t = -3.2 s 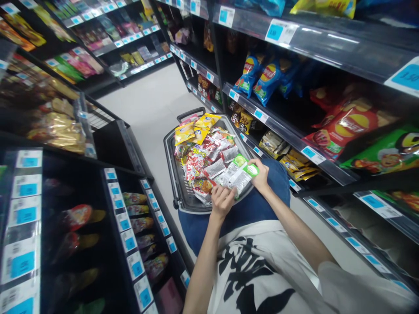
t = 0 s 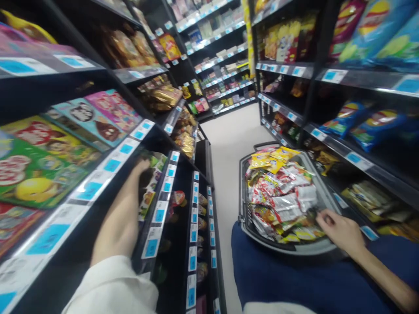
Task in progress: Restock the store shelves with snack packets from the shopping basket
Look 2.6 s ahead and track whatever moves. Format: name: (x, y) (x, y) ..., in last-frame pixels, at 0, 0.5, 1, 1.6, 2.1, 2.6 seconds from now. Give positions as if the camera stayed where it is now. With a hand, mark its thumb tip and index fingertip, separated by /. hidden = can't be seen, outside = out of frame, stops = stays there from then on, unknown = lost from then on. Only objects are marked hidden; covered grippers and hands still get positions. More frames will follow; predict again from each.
red and white cola candy packets: (295, 202) (295, 202) (295, 202) (307, 203) (317, 210) (307, 216)
right hand: (322, 217)/(325, 223) (323, 217)/(324, 223) (317, 219)/(314, 211) (332, 199)/(328, 202) (346, 206)/(347, 203) (337, 206)/(337, 201)

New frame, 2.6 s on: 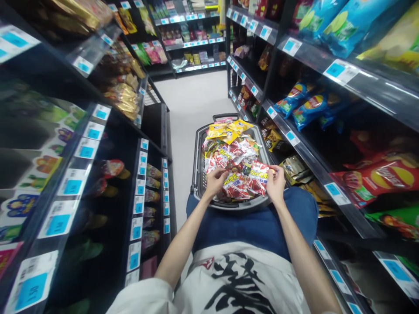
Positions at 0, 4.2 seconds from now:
gray shopping basket: (233, 165) (220, 166)
right hand: (269, 170)/(270, 167) (232, 209)/(226, 200)

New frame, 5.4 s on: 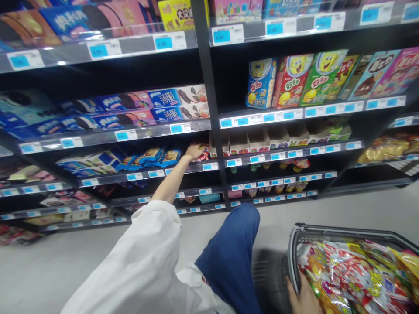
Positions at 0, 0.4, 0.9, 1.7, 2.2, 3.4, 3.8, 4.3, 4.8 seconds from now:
gray shopping basket: (357, 272) (355, 272) (366, 283) (375, 300) outside (355, 294) (356, 295) (353, 297) (352, 299)
left hand: (208, 147)/(206, 144) (210, 147)/(209, 145) (207, 151)/(213, 147) (205, 151)/(210, 150) (330, 291)/(335, 295) (315, 300)/outside (303, 296)/outside (346, 309)/outside (390, 273)/outside
right hand: (290, 278)/(296, 270) (289, 278)/(295, 271) (290, 278)/(296, 271) (290, 279)/(297, 271) (292, 284)/(295, 274) (289, 280)/(296, 274) (296, 283)/(297, 277) stops

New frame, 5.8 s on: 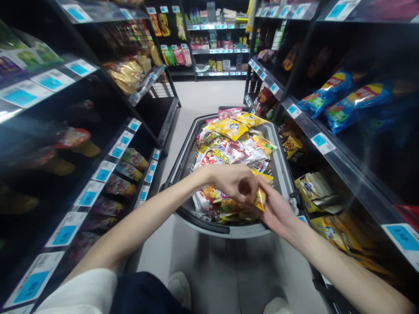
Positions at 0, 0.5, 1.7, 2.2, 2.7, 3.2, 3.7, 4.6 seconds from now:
yellow snack packet: (259, 189) (245, 193) (245, 196) (242, 196) (251, 198) (245, 191) (246, 195) (256, 188)
yellow snack packet: (232, 129) (232, 129) (230, 127) (216, 146) (244, 165) (245, 172) (251, 179) (256, 172)
left hand: (247, 201)/(250, 206) (226, 141)/(234, 133) (226, 138)/(233, 137) (243, 138)/(243, 137) unknown
right hand: (257, 175)/(249, 175) (246, 183)/(244, 176) (242, 186)/(243, 179) (243, 184)/(241, 179) (251, 176)/(252, 172) (253, 180)/(255, 172) (254, 182)/(257, 177) (257, 181)/(263, 171)

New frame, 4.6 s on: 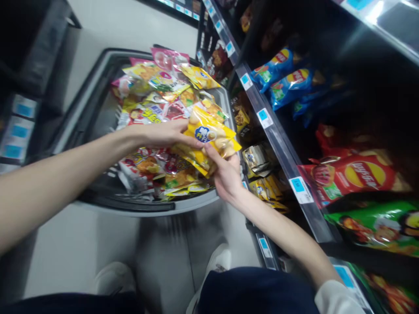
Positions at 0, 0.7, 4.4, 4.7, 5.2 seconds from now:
yellow snack packet: (204, 155) (203, 157) (269, 192) (265, 193) (247, 199)
yellow snack packet: (206, 138) (202, 128) (266, 189) (262, 191) (254, 191)
left hand: (205, 147)/(214, 139) (207, 117)/(218, 131) (218, 148)/(211, 167) (217, 159)/(210, 173) (215, 175)/(209, 176)
right hand: (205, 145)/(212, 136) (212, 145)/(218, 141) (277, 190)/(279, 187) (270, 186)/(273, 186) (213, 148)/(205, 144)

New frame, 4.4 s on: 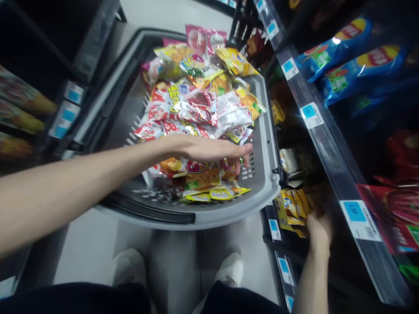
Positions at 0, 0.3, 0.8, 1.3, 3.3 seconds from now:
yellow snack packet: (300, 208) (295, 208) (319, 250) stops
yellow snack packet: (295, 202) (290, 204) (298, 215) hidden hidden
red and white cola candy packet: (187, 104) (187, 104) (187, 104) (187, 104) (216, 91)
left hand: (255, 150)/(240, 172) (253, 165)/(238, 180) (246, 184)/(235, 182) (225, 200)/(228, 196) (210, 42)/(206, 66)
right hand: (311, 207)/(313, 202) (303, 200)/(305, 200) (253, 151)/(240, 144) (221, 150)/(214, 146) (224, 124)/(235, 114)

